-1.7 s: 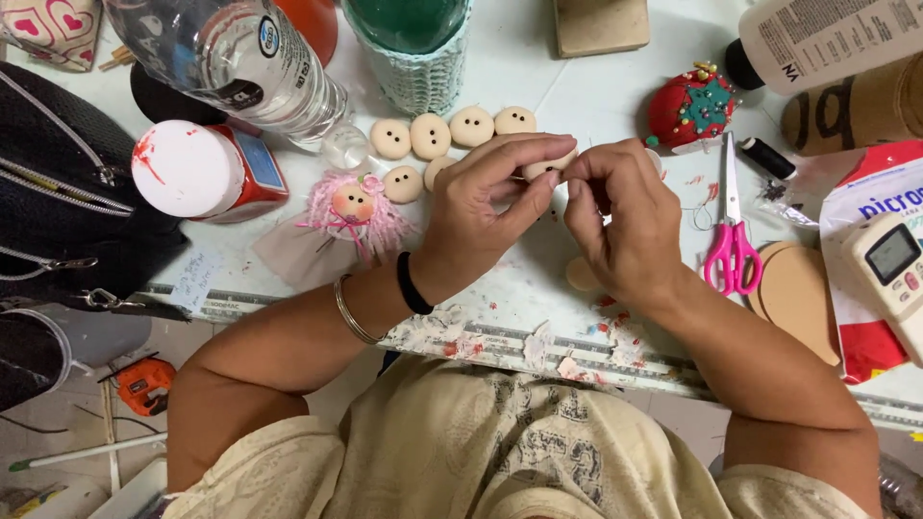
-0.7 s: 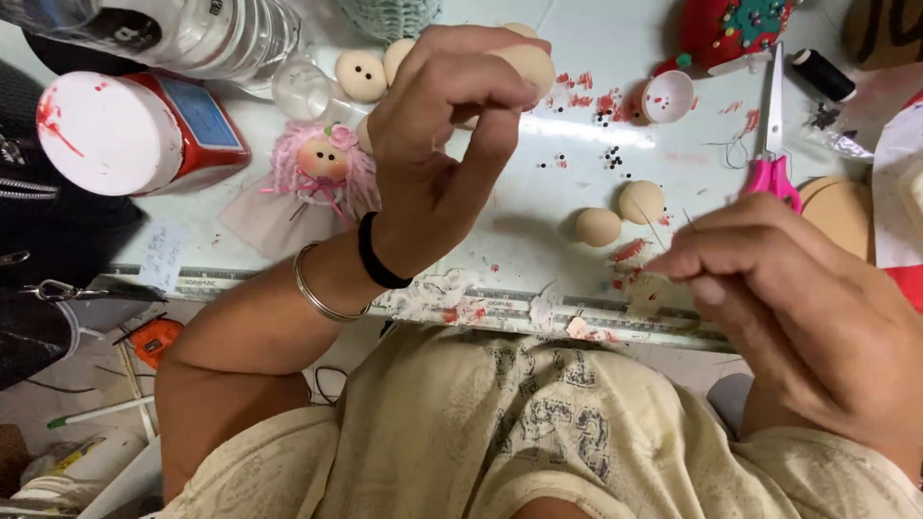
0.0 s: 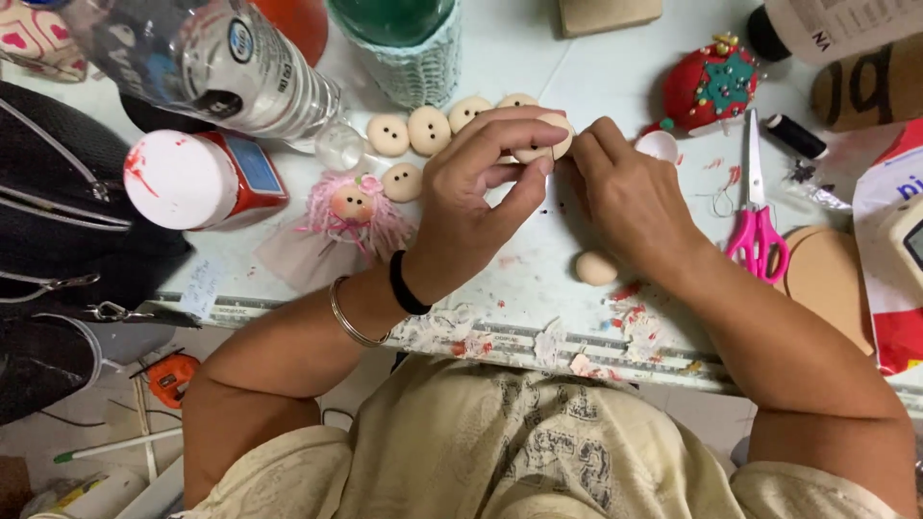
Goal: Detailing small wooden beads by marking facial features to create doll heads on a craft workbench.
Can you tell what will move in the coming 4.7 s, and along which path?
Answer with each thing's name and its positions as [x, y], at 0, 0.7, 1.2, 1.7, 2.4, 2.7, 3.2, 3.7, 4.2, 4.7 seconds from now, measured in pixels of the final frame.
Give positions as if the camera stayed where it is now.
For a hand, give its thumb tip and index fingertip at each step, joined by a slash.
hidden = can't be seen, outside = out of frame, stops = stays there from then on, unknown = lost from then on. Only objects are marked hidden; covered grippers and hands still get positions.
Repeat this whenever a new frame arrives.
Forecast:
beige doll head: [545, 138] [557, 155] [566, 159] [558, 157] [565, 162] [564, 165] [561, 166] [558, 167] stops
sewing needle with black thread: [608, 213] [579, 166] [575, 174] [572, 182] [580, 185] [579, 188] [579, 190] stops
left hand: [542, 163]/[560, 138] [558, 177]/[576, 149] [560, 182]/[577, 178] [554, 184]/[563, 177] [562, 195]/[569, 190] [559, 198]/[567, 192] [560, 197]/[567, 190] [558, 195]/[560, 190] stops
right hand: [579, 160]/[585, 157] [594, 153]/[602, 152] [594, 169]/[597, 163] [635, 189]/[600, 175] [618, 180]/[609, 172] [621, 180]/[606, 175] [617, 182]/[607, 178] [607, 196]/[598, 187] stops

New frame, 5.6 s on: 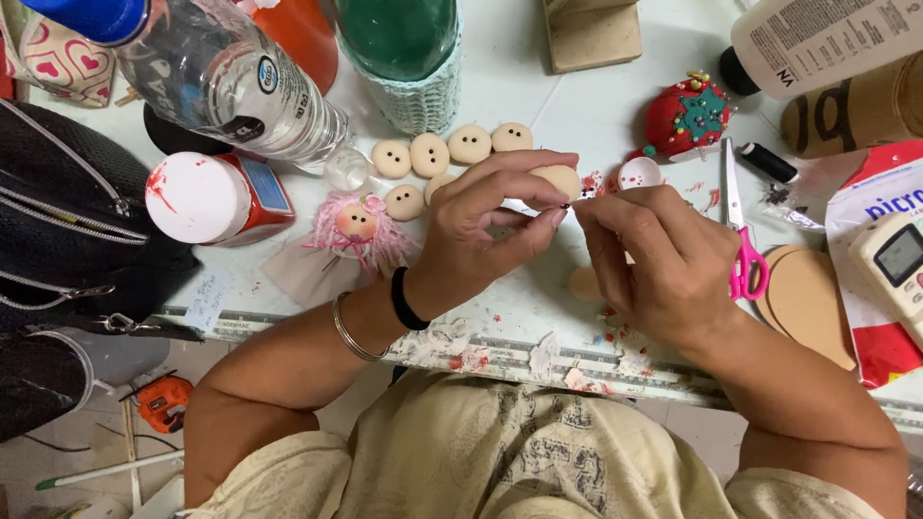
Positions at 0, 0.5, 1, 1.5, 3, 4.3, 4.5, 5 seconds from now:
beige doll head: [552, 186] [552, 187] [553, 190] [565, 199] [555, 196] [559, 195] [562, 198] [564, 206]
sewing needle with black thread: [567, 205] [571, 201] [571, 201] [576, 220] [574, 211] [569, 212] [573, 218] [571, 229]
left hand: [555, 214]/[561, 201] [560, 211]/[557, 181] [562, 212]/[559, 181] [568, 213]/[571, 188] [557, 215]/[534, 186] [557, 212]/[542, 182] [560, 217]/[544, 186] [561, 223]/[542, 197]
right hand: [593, 202]/[591, 201] [595, 205]/[593, 202] [595, 206]/[592, 199] [581, 233]/[605, 230] [596, 230]/[606, 226] [586, 230]/[581, 221] [582, 226]/[596, 208] [573, 243]/[585, 236]

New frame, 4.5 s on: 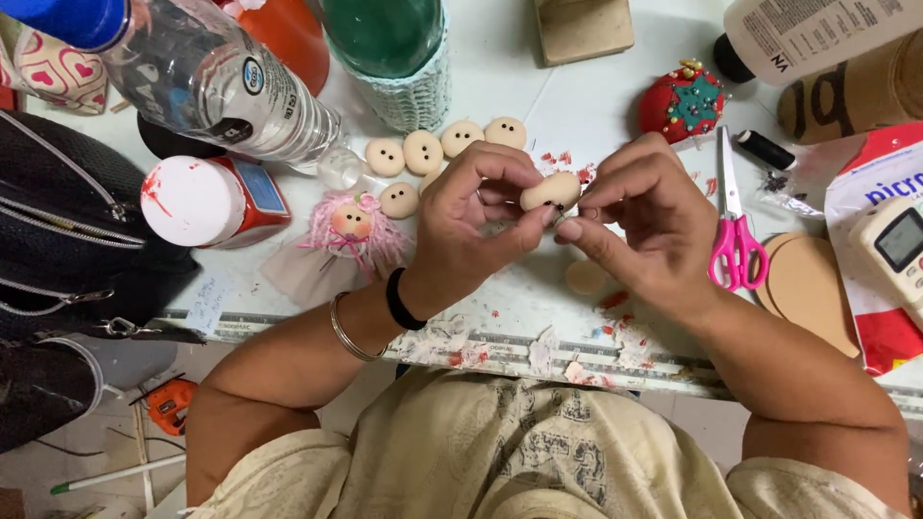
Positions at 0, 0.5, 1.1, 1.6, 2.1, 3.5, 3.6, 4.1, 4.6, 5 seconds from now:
beige doll head: [551, 192] [553, 200] [559, 200] [564, 208] [564, 212] [565, 243] [564, 243] [553, 183] stops
sewing needle with black thread: [562, 212] [561, 223] [566, 221] [581, 193] [595, 167] hidden hidden hidden [567, 193] hidden
left hand: [549, 211]/[533, 180] [551, 218]/[531, 192] [553, 216]/[543, 192] [554, 222]/[554, 183] [555, 224]/[558, 194] [554, 255]/[580, 230] [553, 255]/[580, 230] [548, 203]/[553, 163] [551, 206]/[556, 163] [555, 213]/[558, 176]
right hand: [572, 220]/[585, 201] [564, 237]/[575, 230] [566, 233]/[580, 211] [582, 177]/[554, 186] [620, 133]/[618, 146] outside/[919, 2] outside [776, 110]/[713, 123] [568, 191]/[585, 178] [577, 187]/[591, 193]

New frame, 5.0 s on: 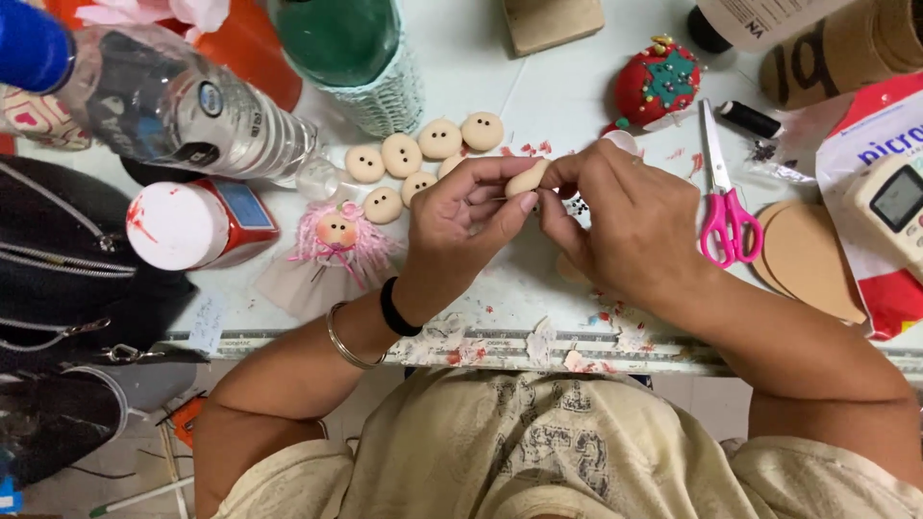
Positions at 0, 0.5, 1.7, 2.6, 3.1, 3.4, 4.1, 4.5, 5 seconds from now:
beige doll head: [528, 179] [520, 188] [510, 183] [525, 186] [528, 189] [536, 188] [542, 190] [519, 165] [522, 170]
sewing needle with black thread: hidden hidden hidden hidden [573, 137] [570, 140] [564, 148] [560, 153] [535, 177]
left hand: [528, 205]/[529, 168] [517, 197]/[524, 174] [518, 198]/[512, 172] [523, 199]/[518, 167] [522, 196]/[520, 169] [525, 197]/[526, 163] [533, 204]/[537, 162] [514, 181]/[512, 144] [526, 195]/[519, 155]
right hand: [547, 177]/[562, 181] [540, 203]/[549, 204] [550, 204]/[563, 171] [549, 203]/[523, 157] [607, 110]/[584, 123] [626, 106]/[595, 84] [599, 97]/[628, 135] [575, 147]/[583, 143] [545, 176]/[553, 171]

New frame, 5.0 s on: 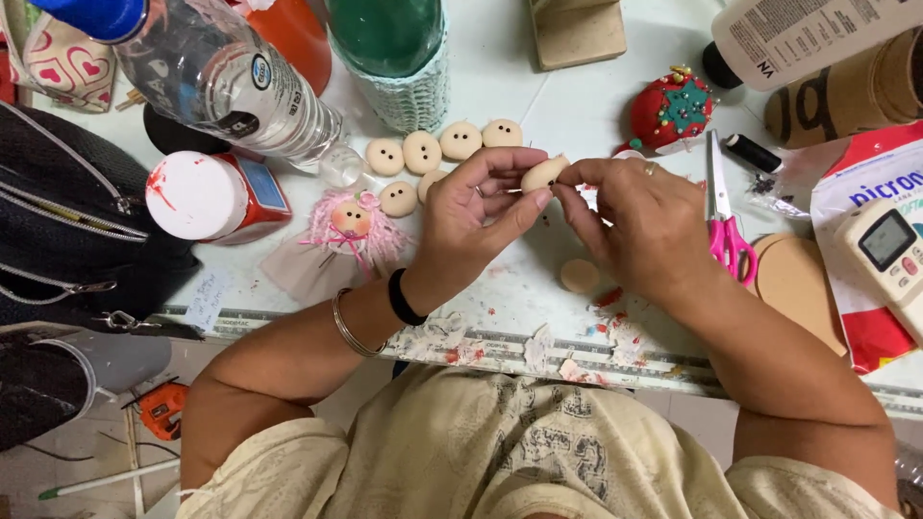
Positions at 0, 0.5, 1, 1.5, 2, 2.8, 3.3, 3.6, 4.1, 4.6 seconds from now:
beige doll head: [544, 174] [539, 184] [531, 181] [537, 183] [537, 186] [557, 208] [554, 215] [550, 196] [555, 199] [560, 208]
sewing needle with black thread: [554, 183] hidden hidden hidden hidden [762, 77] [755, 86] [750, 92] [744, 78] hidden
left hand: [546, 198]/[542, 160] [543, 193]/[542, 165] [539, 188]/[528, 161] [539, 191]/[525, 166] [543, 194]/[537, 169] [548, 220]/[547, 182] [555, 228]/[573, 201] [549, 205]/[561, 176] [547, 206]/[562, 164] [557, 220]/[569, 193]
right hand: [564, 183]/[572, 178] [571, 196]/[565, 197] [568, 174]/[561, 174] [561, 192]/[559, 183] [570, 187]/[558, 188] [789, 87]/[781, 80] [761, 72]/[752, 74] [780, 96]/[773, 81] [773, 77]/[770, 69] [763, 64]/[755, 72]

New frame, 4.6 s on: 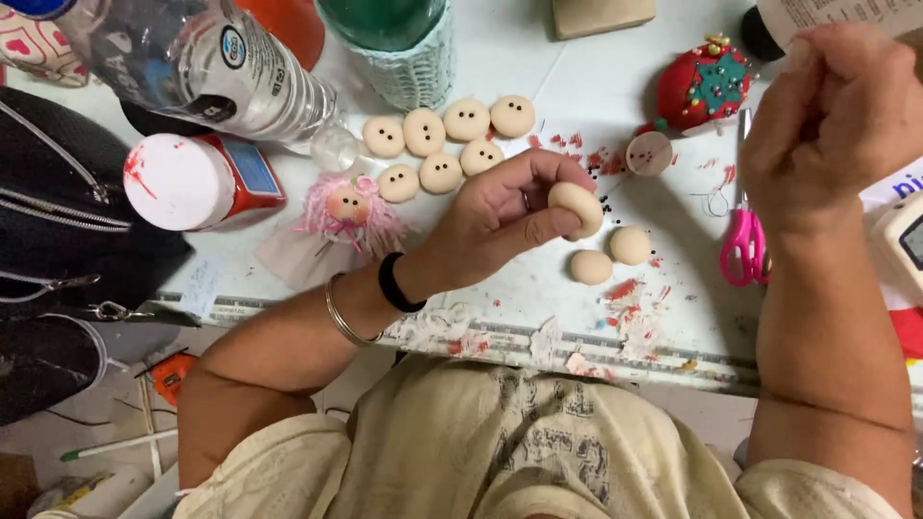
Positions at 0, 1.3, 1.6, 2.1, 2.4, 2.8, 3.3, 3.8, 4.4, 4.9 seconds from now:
beige doll head: [575, 209] [561, 199] [567, 215] [571, 213] [573, 203] [572, 194] [572, 200] [566, 192] [554, 188] [555, 187]
sewing needle with black thread: hidden hidden [603, 197] [590, 195] [592, 180] hidden hidden hidden [577, 172] hidden
left hand: [571, 222]/[586, 192] [549, 204]/[565, 171] [559, 215]/[574, 191] [559, 218]/[570, 181] [554, 212]/[557, 196] [557, 207]/[577, 178] [560, 211]/[576, 176] [557, 205]/[560, 178] [544, 198]/[544, 189] [560, 206]/[554, 188]
right hand: [820, 44]/[808, 53] [913, 94]/[803, 127] [633, 190]/[619, 177] [627, 187]/[604, 187] [622, 180]/[603, 184] [614, 169]/[600, 174] [597, 170]/[588, 183] [599, 159]/[583, 171] [599, 168]/[586, 172] [582, 184]/[585, 175]

